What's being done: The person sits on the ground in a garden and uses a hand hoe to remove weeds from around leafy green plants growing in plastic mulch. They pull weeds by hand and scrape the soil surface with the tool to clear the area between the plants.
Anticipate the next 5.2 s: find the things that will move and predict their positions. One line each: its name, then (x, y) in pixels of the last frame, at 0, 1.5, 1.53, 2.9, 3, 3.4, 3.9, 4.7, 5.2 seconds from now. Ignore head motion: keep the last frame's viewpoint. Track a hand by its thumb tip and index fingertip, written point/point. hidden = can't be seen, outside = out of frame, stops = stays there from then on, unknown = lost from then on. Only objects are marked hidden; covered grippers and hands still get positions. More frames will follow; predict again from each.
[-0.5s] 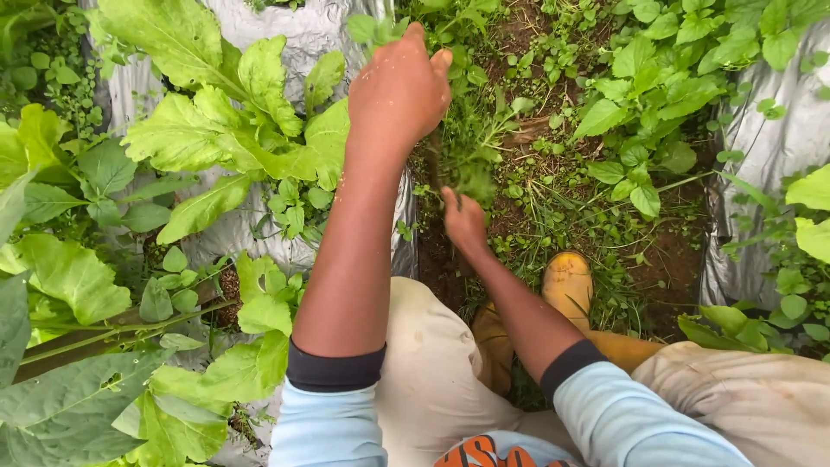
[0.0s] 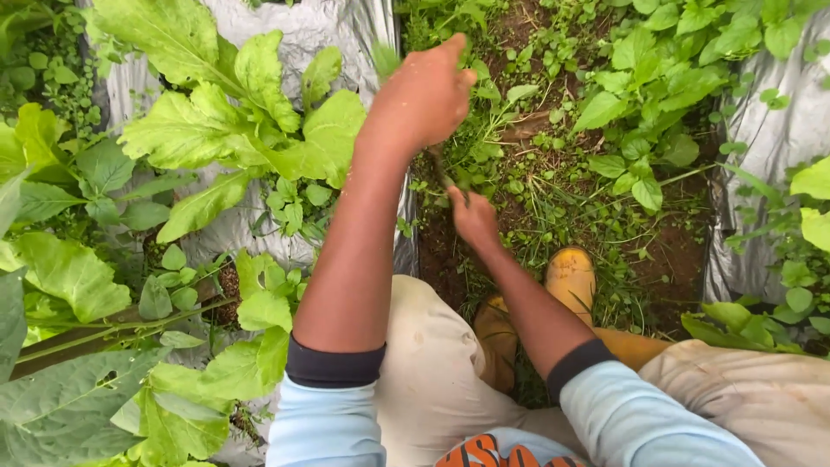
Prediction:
hand hoe with a flat rusty blade: (437, 161) (413, 99) (414, 95) (415, 144) (423, 145) (429, 143) (437, 149) (448, 144) (445, 168)
left hand: (465, 85)/(462, 43) (377, 121)/(357, 86) (377, 117)/(358, 85) (388, 112)/(359, 77) (385, 106)/(355, 73) (378, 101)/(347, 70) (380, 104)/(350, 71) (372, 94)/(346, 66) (367, 91)/(346, 64)
right hand: (449, 189)/(456, 201) (434, 133)/(438, 160) (438, 137)/(441, 162) (443, 188)/(434, 195) (443, 194)/(439, 215) (440, 185)/(447, 204) (450, 205)/(455, 225) (456, 209)/(466, 216) (442, 219)/(443, 236)

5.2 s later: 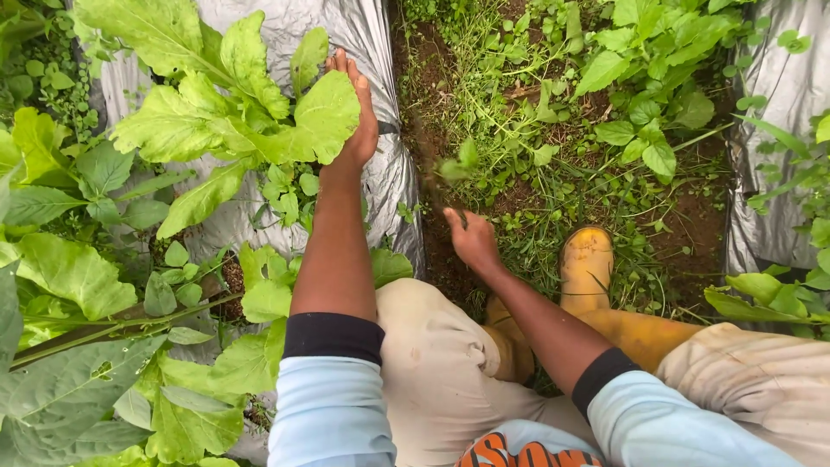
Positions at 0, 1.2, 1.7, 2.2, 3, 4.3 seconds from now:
hand hoe with a flat rusty blade: (447, 156) (446, 128) (458, 113) (446, 94) (466, 55) (560, 94)
left hand: (361, 80)/(339, 54) (377, 95)/(344, 61) (377, 100)/(350, 62) (373, 93)/(348, 60) (366, 48)/(340, 3) (370, 55)/(345, 12)
right hand: (447, 208)/(449, 226) (460, 177)/(462, 199) (466, 161)/(465, 183) (456, 146)/(458, 172) (463, 108)/(464, 136) (633, 155)/(642, 154)

